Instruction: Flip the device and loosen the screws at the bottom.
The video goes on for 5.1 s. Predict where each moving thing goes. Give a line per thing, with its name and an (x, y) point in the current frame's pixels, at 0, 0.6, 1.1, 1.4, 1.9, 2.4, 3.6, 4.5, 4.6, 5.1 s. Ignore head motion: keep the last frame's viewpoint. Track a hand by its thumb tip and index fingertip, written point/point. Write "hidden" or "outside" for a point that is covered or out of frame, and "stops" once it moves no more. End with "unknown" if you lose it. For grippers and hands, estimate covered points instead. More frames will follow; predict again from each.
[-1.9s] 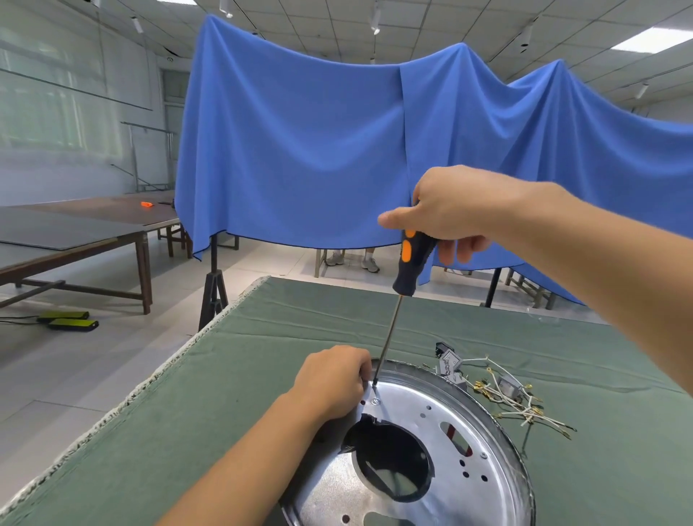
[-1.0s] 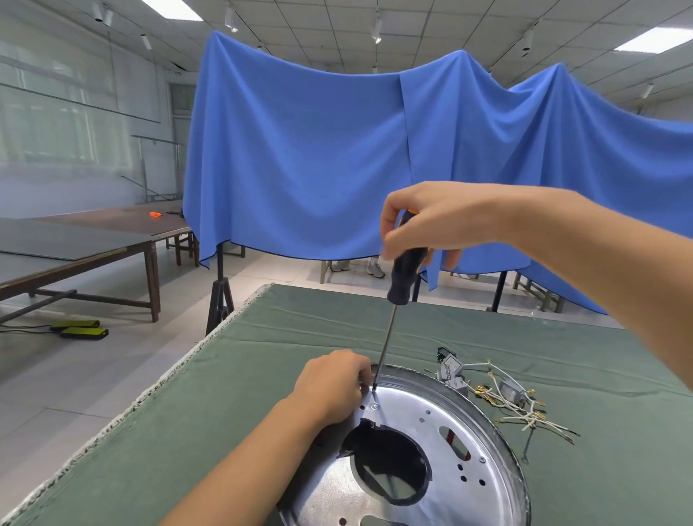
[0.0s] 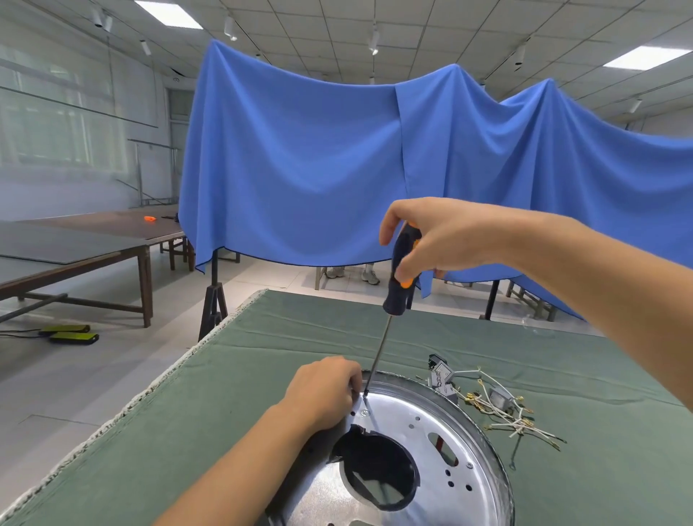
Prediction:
black and orange screwdriver: (395, 302) (398, 298) (399, 297) (405, 298) (407, 300) (426, 282) (393, 402) (372, 376) stops
left hand: (350, 384)/(360, 383) (352, 384)/(364, 385) (357, 389)/(369, 383) (366, 390)/(368, 384) (367, 386)/(370, 382) (371, 385)/(372, 384) (345, 333)/(342, 355) (274, 366)/(281, 370) (277, 370)/(283, 372) (274, 371)/(279, 375)
right hand: (390, 269)/(386, 247) (391, 243)/(395, 241) (384, 234)/(402, 239) (387, 233)/(409, 240) (407, 242)/(417, 243) (439, 221)/(447, 230) (387, 408)/(397, 402) (364, 384)/(365, 405) stops

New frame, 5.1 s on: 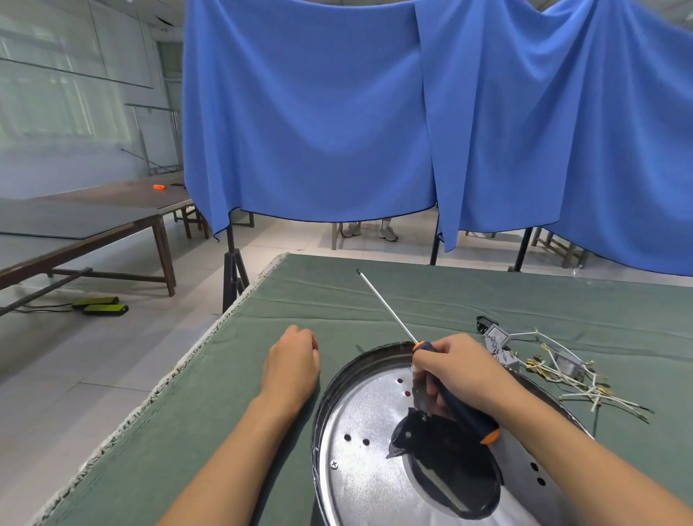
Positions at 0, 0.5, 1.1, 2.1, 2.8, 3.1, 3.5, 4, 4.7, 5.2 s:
black and orange screwdriver: (423, 350) (424, 350) (466, 315) (527, 291) (540, 329) (480, 332) (534, 297) (515, 287) (480, 291) (472, 287)
round red cooker body with metal base plate: (450, 461) (450, 461) (455, 456) (448, 442) (481, 461) (444, 484) (428, 447) stops
left hand: (308, 343)/(312, 347) (305, 341)/(316, 330) (345, 368)/(359, 378) (342, 341)/(341, 344) (390, 339)/(393, 335) (395, 354)/(396, 341) (329, 334)/(342, 339) (383, 355)/(386, 334) (375, 357)/(384, 347) (374, 357)/(383, 343)
right hand: (415, 360)/(418, 383) (415, 362)/(418, 385) (461, 305)/(431, 310) (477, 279)/(486, 293) (499, 322)/(511, 330) (439, 324)/(449, 327) (477, 273)/(479, 283) (490, 269)/(503, 304) (451, 276)/(479, 290) (443, 272)/(480, 306)

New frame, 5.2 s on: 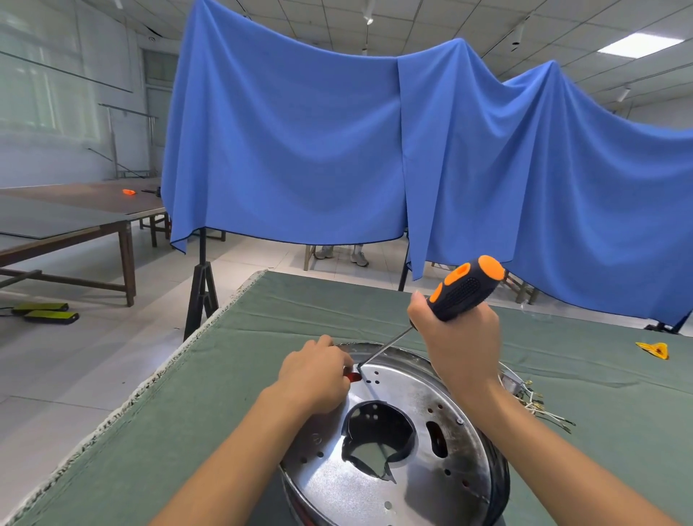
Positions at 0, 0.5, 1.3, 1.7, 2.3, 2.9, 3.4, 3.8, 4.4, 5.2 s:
black and orange screwdriver: (435, 309) (393, 269) (386, 268) (388, 265) (380, 266) (373, 267) (374, 268) (382, 270) (380, 271) (401, 271)
left hand: (348, 369)/(356, 357) (350, 371)/(357, 361) (375, 325)/(373, 347) (378, 324)/(375, 345) (369, 336)/(367, 354) (330, 347)/(355, 349) (334, 347)/(356, 347) (338, 356)/(358, 357) (334, 358)/(357, 357) (340, 358)/(361, 358)
right hand: (413, 296)/(441, 324) (386, 254)/(398, 264) (356, 242)/(386, 262) (391, 205)/(399, 210) (356, 204)/(389, 213) (368, 200)/(382, 212) (368, 208)/(386, 219) (376, 200)/(397, 216) (374, 233)/(385, 232) (398, 225)/(422, 224)

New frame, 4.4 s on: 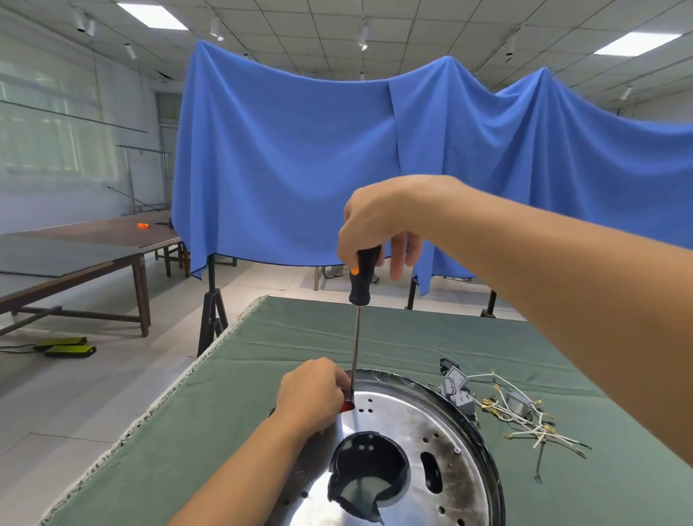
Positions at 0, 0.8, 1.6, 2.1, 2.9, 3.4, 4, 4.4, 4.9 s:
black and orange screwdriver: (360, 297) (382, 295) (377, 298) (385, 298) (385, 297) (374, 303) (365, 301) stops
right hand: (350, 259)/(363, 256) (376, 249)/(401, 246) (375, 257)/(379, 253) (376, 263)/(398, 248) (386, 248)/(388, 254) (349, 244)/(382, 250) (363, 241)/(371, 254) (362, 250)/(364, 252) (342, 257)/(366, 249)

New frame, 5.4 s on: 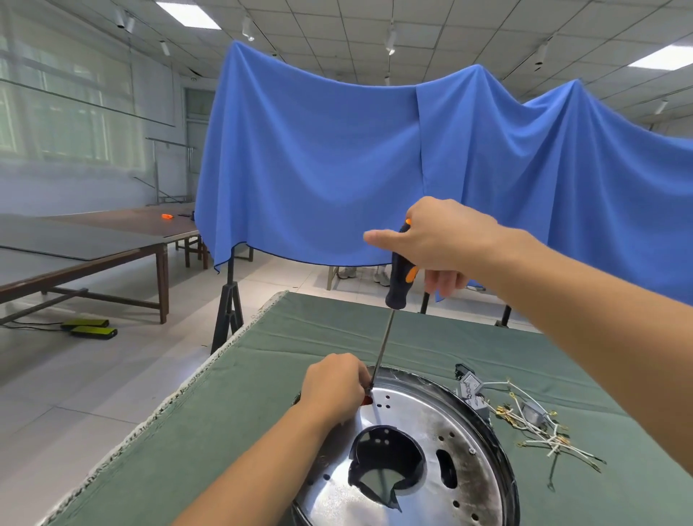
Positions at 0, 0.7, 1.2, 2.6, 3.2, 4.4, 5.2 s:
black and orange screwdriver: (395, 299) (403, 300) (409, 289) (379, 371) (377, 371) (377, 372) (399, 359)
small metal screw: (370, 389) (372, 389) hidden (262, 363) hidden hidden hidden
left hand: (350, 382)/(371, 379) (371, 382)/(370, 380) (366, 376)/(374, 377) (277, 365)/(283, 363) (289, 375)/(293, 372) (299, 376)/(305, 380) (340, 365)/(343, 372)
right hand: (374, 239)/(411, 255) (405, 240)/(415, 245) (419, 249)/(437, 257) (378, 390)/(393, 383) (378, 393)/(395, 387) (381, 395)/(394, 388) (403, 380)/(416, 365)

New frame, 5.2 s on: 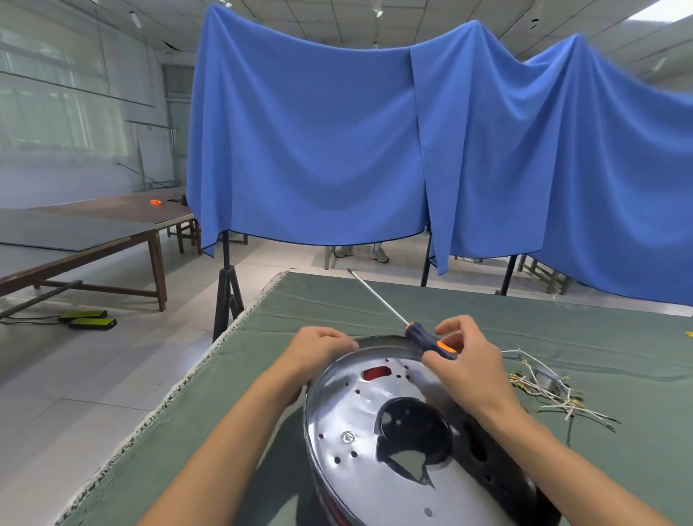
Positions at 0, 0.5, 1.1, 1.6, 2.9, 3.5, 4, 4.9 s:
black and orange screwdriver: (417, 333) (471, 320) (471, 328) (456, 316) (478, 293) (473, 301) (462, 295) (420, 257)
round red cooker body with metal base plate: (419, 438) (431, 440) (430, 449) (421, 453) (428, 438) stops
left hand: (355, 343)/(359, 349) (328, 365)/(348, 363) (374, 349)/(384, 344) (346, 361)/(348, 364) (369, 356)/(390, 341) (369, 357)/(389, 341) (369, 357)/(388, 340) (381, 336)/(415, 324)
right hand: (421, 354)/(435, 339) (475, 330)/(486, 328) (486, 344)/(492, 315) (465, 330)/(445, 298) (470, 265)/(486, 288) (467, 274)/(483, 295) (456, 265)/(480, 288) (417, 230)/(431, 234)

